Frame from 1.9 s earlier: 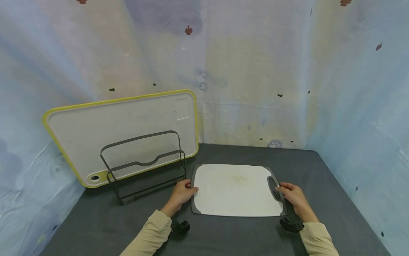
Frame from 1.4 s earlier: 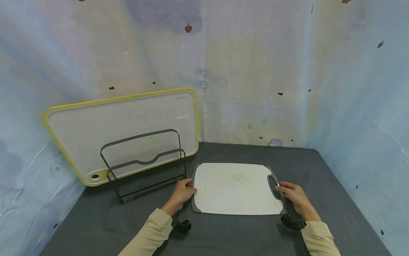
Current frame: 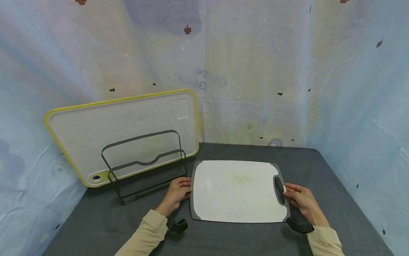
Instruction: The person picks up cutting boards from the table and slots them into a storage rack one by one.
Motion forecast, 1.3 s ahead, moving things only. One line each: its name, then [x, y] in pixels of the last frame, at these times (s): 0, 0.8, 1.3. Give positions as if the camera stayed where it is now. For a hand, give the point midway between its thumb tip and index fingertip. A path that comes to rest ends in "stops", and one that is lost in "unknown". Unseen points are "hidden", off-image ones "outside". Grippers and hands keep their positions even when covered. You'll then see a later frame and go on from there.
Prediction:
white cutting board with gray ends: [239, 191] [241, 186] [242, 177]
left hand: [190, 186] [189, 180] [187, 173]
right hand: [283, 190] [286, 183] [291, 176]

